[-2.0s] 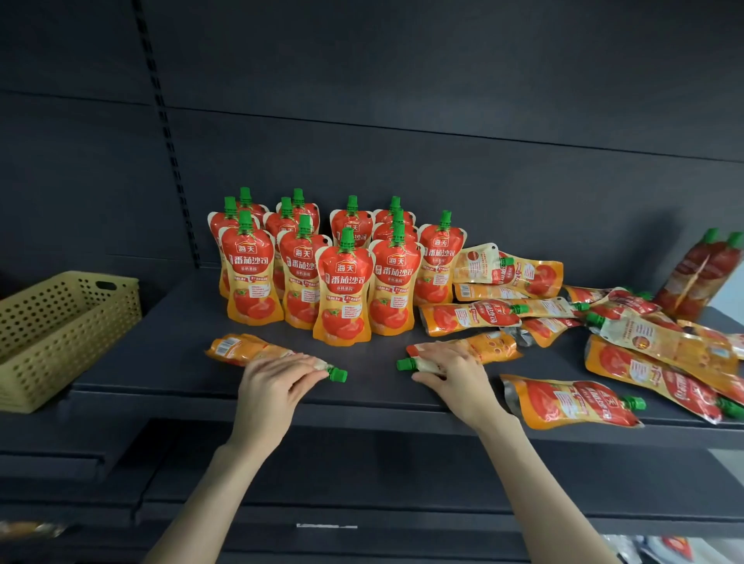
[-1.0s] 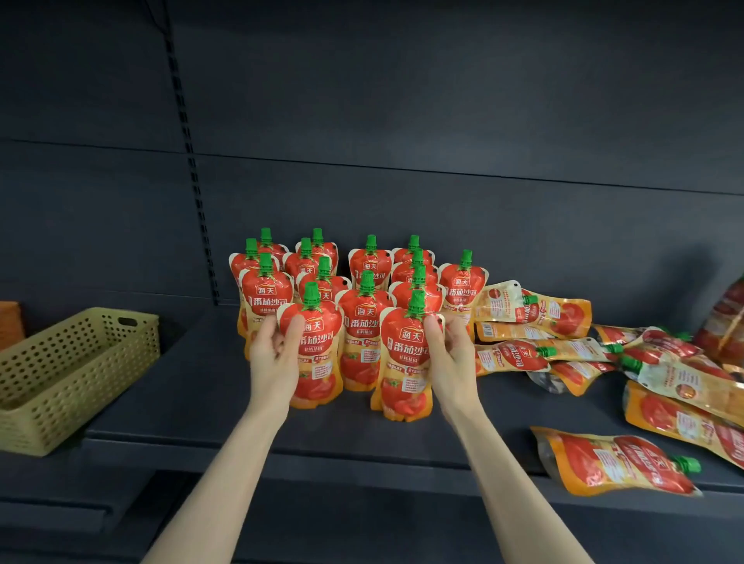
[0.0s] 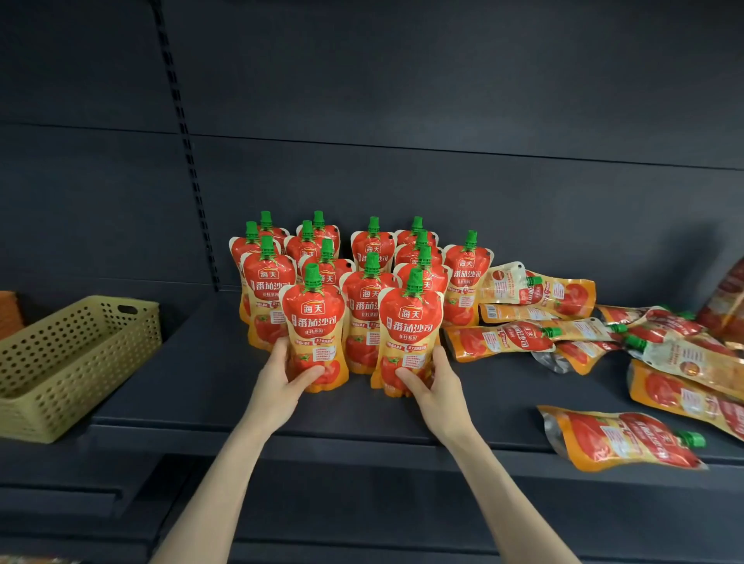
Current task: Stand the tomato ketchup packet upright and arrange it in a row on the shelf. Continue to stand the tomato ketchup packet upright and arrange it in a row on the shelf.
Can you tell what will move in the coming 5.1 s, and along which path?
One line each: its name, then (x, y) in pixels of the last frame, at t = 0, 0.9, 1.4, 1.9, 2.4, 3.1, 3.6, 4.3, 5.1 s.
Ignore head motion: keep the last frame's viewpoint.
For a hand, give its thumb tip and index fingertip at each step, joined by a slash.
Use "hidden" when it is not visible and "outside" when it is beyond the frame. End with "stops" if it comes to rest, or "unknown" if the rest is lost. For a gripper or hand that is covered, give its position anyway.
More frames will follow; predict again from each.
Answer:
red tomato ketchup pouch: (314, 334) (458, 339) stops
red tomato ketchup pouch: (408, 338) (422, 307) stops
red tomato ketchup pouch: (502, 284) (502, 284) (502, 284) (502, 284) (494, 285) (558, 274) (553, 275) (545, 271) (563, 272)
red tomato ketchup pouch: (561, 294) (561, 294) (561, 294) (561, 294) (555, 294) (589, 274) (591, 278) (592, 275) (610, 275)
left hand: (325, 364)/(307, 330) (350, 403)/(347, 384) (530, 358)/(527, 348) (544, 300)/(530, 280) (521, 285)/(506, 263) (567, 246)/(545, 240) (560, 276)/(550, 264) (557, 268)/(536, 254) (581, 264)/(552, 257)
right hand: (398, 365)/(411, 340) (456, 380)/(456, 366) (583, 344)/(576, 339) (597, 299)/(589, 291) (559, 290)/(557, 278) (586, 274)/(591, 264) (609, 256)/(571, 263) (581, 267)/(588, 260) (599, 261)/(598, 257)

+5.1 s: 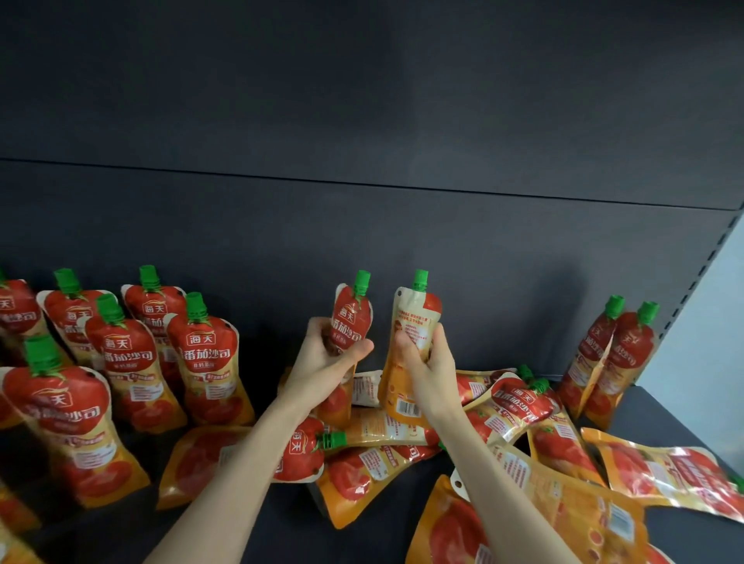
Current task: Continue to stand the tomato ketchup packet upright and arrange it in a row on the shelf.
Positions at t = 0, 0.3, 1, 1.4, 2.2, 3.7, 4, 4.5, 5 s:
red tomato ketchup pouch: (345, 349) (339, 352) (327, 324) (336, 334) (341, 334) (351, 326) stops
red tomato ketchup pouch: (410, 352) (399, 358) (403, 323) (402, 338) (403, 338) (418, 325) stops
red tomato ketchup pouch: (365, 388) (365, 388) (365, 388) (365, 388) (365, 388) (349, 389) (343, 364) (327, 365) (320, 369)
red tomato ketchup pouch: (384, 428) (384, 428) (384, 428) (384, 428) (384, 428) (380, 412) (393, 384) (374, 377) (362, 382)
left hand: (371, 337)/(347, 321) (346, 347)/(328, 323) (332, 328)/(317, 308) (333, 345)/(325, 335) (339, 343)/(332, 328) (342, 381)/(349, 371) (329, 361)/(336, 347) (308, 353)/(318, 341) (325, 361)/(322, 344)
right hand: (401, 329)/(403, 322) (408, 326)/(393, 320) (396, 322)/(413, 300) (398, 338)/(409, 317) (402, 345)/(415, 321) (405, 401)/(417, 371) (416, 352)/(429, 318) (375, 330)/(380, 304) (351, 363)/(368, 312)

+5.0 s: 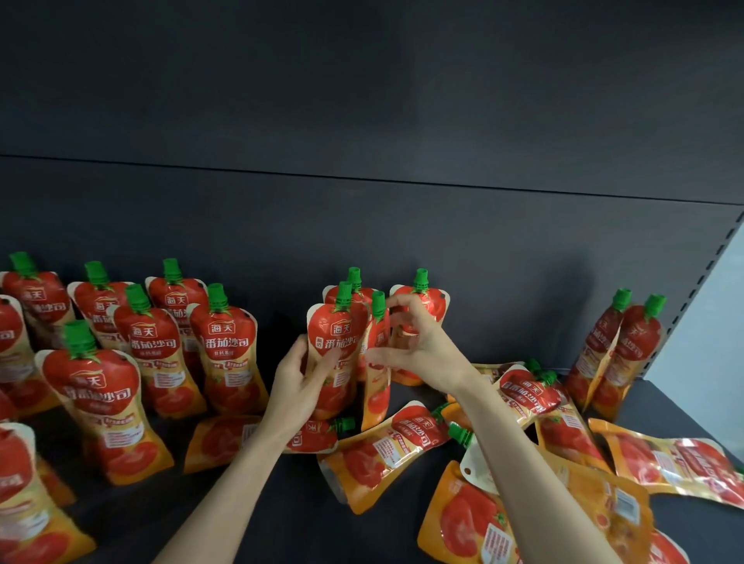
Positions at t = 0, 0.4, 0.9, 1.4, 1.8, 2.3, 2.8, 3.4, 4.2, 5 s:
red tomato ketchup pouch: (335, 356) (336, 344) (339, 349) (341, 349) (340, 335) stops
red tomato ketchup pouch: (377, 366) (398, 357) (403, 354) (406, 352) (407, 348) stops
red tomato ketchup pouch: (253, 438) (253, 438) (253, 438) (253, 438) (253, 438) (253, 452) (263, 447) (273, 432) (241, 430) (239, 421)
red tomato ketchup pouch: (385, 452) (385, 452) (385, 452) (385, 452) (385, 452) (386, 457) (388, 459) (390, 438) (353, 429) (326, 425)
left hand: (339, 349)/(337, 332) (334, 335)/(334, 317) (343, 355)/(337, 331) (343, 362)/(336, 336) (334, 382)/(315, 352) (314, 418)/(304, 391) (322, 429)/(302, 384) (321, 394)/(295, 365) (262, 421)/(242, 395) (239, 455)/(231, 413)
right hand: (365, 350)/(380, 302) (390, 334)/(406, 312) (405, 347)/(422, 313) (410, 350)/(422, 320) (412, 364)/(434, 340) (396, 436)/(417, 401) (400, 440)/(421, 381) (411, 407)/(425, 363) (337, 409)/(351, 366) (317, 449)/(341, 404)

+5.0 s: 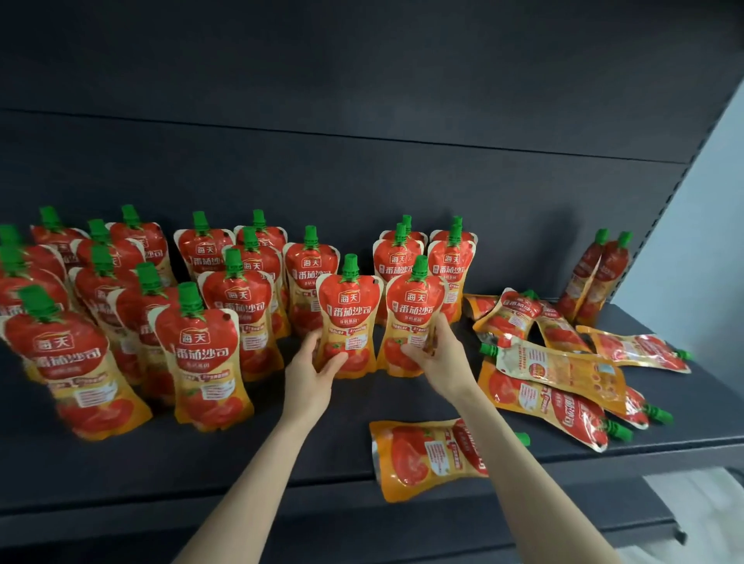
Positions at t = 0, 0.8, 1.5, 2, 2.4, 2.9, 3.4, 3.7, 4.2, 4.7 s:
red tomato ketchup pouch: (348, 323) (354, 304) stops
red tomato ketchup pouch: (436, 455) (436, 455) (459, 440) (477, 448) (469, 447) (374, 385) (338, 366) (339, 357) (342, 353) (333, 364)
red tomato ketchup pouch: (544, 402) (544, 402) (555, 397) (575, 423) (601, 424) (512, 395) (428, 370) (424, 363) stops
left hand: (346, 350)/(329, 325) (374, 382)/(366, 363) (512, 454)/(451, 422) (526, 453)/(487, 440) (518, 446)/(491, 436) (419, 388)/(374, 369) (362, 404)/(335, 365) (356, 399)/(330, 359) (354, 398)/(324, 363) (385, 449)/(382, 436)
right hand: (404, 341)/(415, 311) (447, 362)/(450, 345) (568, 416)/(570, 392) (581, 448)/(566, 406) (590, 438)/(592, 387) (491, 341)/(501, 310) (416, 405)/(427, 376) (416, 399)/(430, 372) (417, 397)/(429, 367) (482, 417)/(479, 401)

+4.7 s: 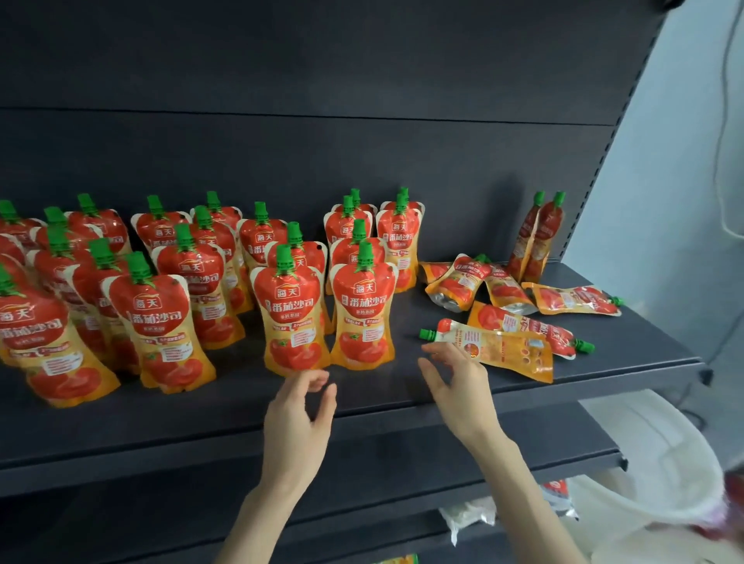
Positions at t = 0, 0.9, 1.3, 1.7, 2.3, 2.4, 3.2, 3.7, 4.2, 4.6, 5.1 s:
red tomato ketchup pouch: (544, 241) (544, 241) (546, 243) (554, 241) (555, 236) (556, 236) (565, 238) stops
left hand: (334, 388)/(331, 378) (531, 261)/(522, 257) (545, 238)/(531, 226) (546, 243)/(533, 226) (535, 243)/(511, 231) (533, 246)/(516, 234) (525, 246)/(513, 237) (527, 244)/(521, 236) (524, 244)/(510, 231) (495, 263)/(482, 254) (475, 283)/(448, 266)
right hand: (422, 358)/(421, 345) (559, 258)/(558, 249) (554, 238)/(554, 231) (570, 233)/(555, 234) (558, 237)/(559, 226) (554, 241)/(555, 228) (566, 243)/(565, 230) (560, 245)/(562, 234) (568, 242)/(572, 228) (564, 259)/(559, 253) (496, 275)/(513, 258)

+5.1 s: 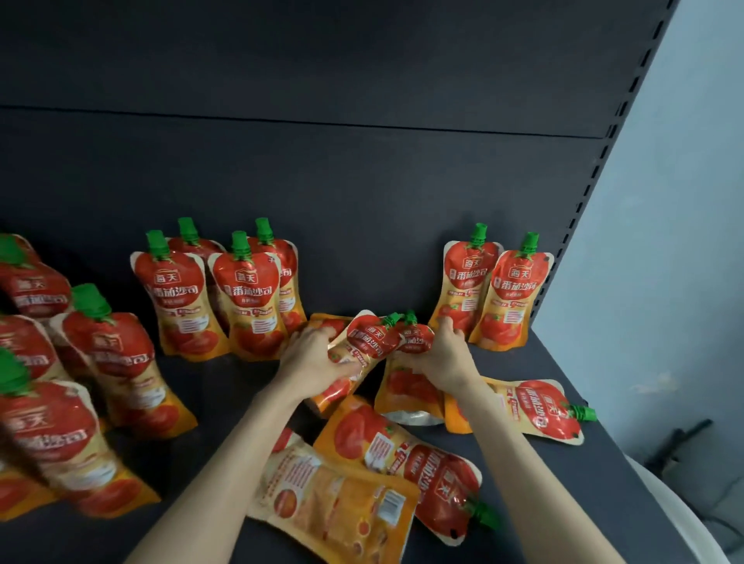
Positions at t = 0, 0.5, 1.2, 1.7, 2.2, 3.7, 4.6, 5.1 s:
red tomato ketchup pouch: (349, 358) (321, 326) (258, 328) (258, 326) (257, 327) (246, 328) stops
red tomato ketchup pouch: (412, 374) (384, 327) (331, 326) (330, 325) (328, 325) (320, 323) stops
red tomato ketchup pouch: (329, 326) (329, 326) (329, 326) (329, 326) (329, 326) (392, 340) (394, 322) (440, 324)
red tomato ketchup pouch: (517, 408) (517, 408) (517, 408) (517, 408) (517, 408) (516, 403) (519, 371) (502, 335)
left hand: (360, 361)/(335, 327) (319, 342)/(295, 312) (262, 347)/(230, 317) (263, 350)/(231, 320) (257, 350)/(223, 321) (414, 339)/(401, 320) (424, 325)/(412, 295) (451, 286)/(438, 278)
right hand: (393, 352)/(434, 323) (370, 327)/(384, 300) (322, 340)/(334, 308) (322, 339)/(334, 310) (327, 341)/(350, 314) (501, 391)/(505, 362) (533, 359)/(531, 319) (491, 297)/(504, 267)

